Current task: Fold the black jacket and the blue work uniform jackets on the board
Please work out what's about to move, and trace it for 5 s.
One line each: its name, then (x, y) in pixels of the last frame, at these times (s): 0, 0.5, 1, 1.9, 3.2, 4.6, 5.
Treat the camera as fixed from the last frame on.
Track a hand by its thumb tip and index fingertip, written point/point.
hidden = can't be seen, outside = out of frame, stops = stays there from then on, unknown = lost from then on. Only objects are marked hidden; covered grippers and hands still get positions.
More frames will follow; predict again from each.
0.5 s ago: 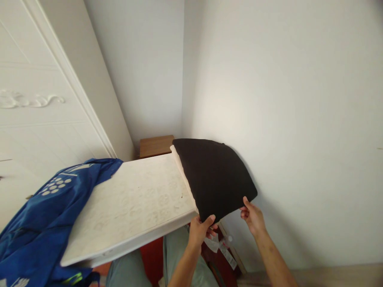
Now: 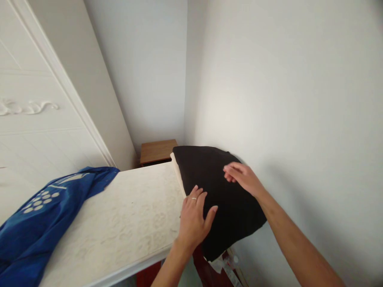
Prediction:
blue work jacket with white logos: (42, 226) (42, 226) (42, 226) (42, 226) outside (150, 240) (152, 234)
left hand: (213, 208)/(207, 199) (220, 215)/(212, 191) (222, 214)/(210, 191) outside outside outside/(60, 269) outside

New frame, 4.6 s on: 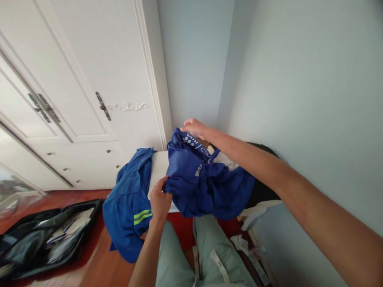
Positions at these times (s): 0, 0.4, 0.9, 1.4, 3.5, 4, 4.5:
blue work jacket with white logos: (203, 182) (201, 184) (201, 187) (199, 185) (224, 180) (196, 167) (190, 185)
left hand: (168, 187)/(167, 176) (157, 218)/(153, 212) (176, 223)/(177, 216) (191, 225)/(192, 215) (179, 204)/(183, 191) (149, 145)/(147, 138) (159, 161)/(166, 152)
right hand: (182, 138)/(185, 137) (222, 204)/(214, 191) (227, 211)/(221, 195) (222, 215)/(215, 205) unknown

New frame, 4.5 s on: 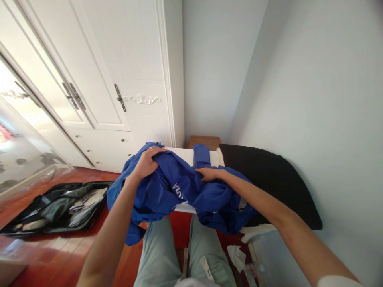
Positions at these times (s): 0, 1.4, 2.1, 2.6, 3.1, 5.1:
blue work jacket with white logos: (189, 189) (189, 179) (194, 196) (194, 194) (195, 194) hidden
left hand: (158, 160)/(167, 151) (148, 130)/(155, 125) (186, 163)/(185, 150) (186, 181)/(183, 171) (183, 177)/(183, 172) unknown
right hand: (201, 179)/(195, 173) (226, 148)/(218, 140) (199, 158)/(199, 144) (212, 210)/(209, 203) (202, 252)/(206, 251) (204, 190)/(202, 179)

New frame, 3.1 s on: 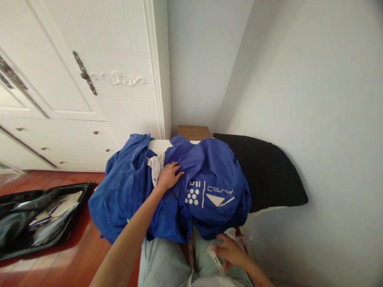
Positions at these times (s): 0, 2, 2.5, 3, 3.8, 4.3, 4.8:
blue work jacket with white logos: (196, 187) hidden (227, 148) (255, 165) (243, 185) (237, 180) (287, 129)
right hand: (213, 244)/(216, 241) (224, 187)/(213, 172) (254, 150)/(245, 146) outside (304, 61)/(300, 64) (345, 38)/(340, 42) unknown

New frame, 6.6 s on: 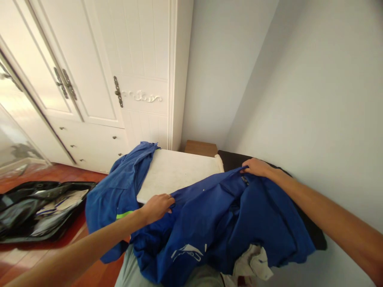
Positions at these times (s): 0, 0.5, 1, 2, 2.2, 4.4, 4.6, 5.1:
blue work jacket with white logos: (218, 227) (210, 188) (200, 189) (204, 200) (204, 204) (185, 208) (182, 208) (185, 200)
left hand: (170, 209)/(172, 204) (149, 108)/(139, 106) (167, 142)/(163, 141) (128, 205)/(121, 205) (127, 223)/(119, 218) (158, 254)/(157, 265) (161, 275)/outside (141, 172)/(140, 170)
right hand: (242, 170)/(243, 172) (249, 118)/(253, 122) (224, 149)/(221, 149) (265, 183)/(269, 173) (277, 205)/(288, 190) (172, 242)/(172, 216) (185, 192)/(184, 180) unknown

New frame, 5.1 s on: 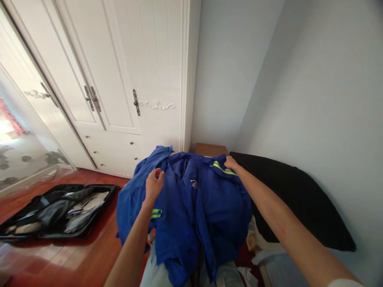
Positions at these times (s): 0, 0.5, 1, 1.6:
blue work jacket with white logos: (202, 199) (203, 193) (203, 187) (202, 197)
left hand: (164, 173)/(162, 171) (178, 155)/(175, 153) (208, 149)/(207, 146) (169, 185)/(169, 187)

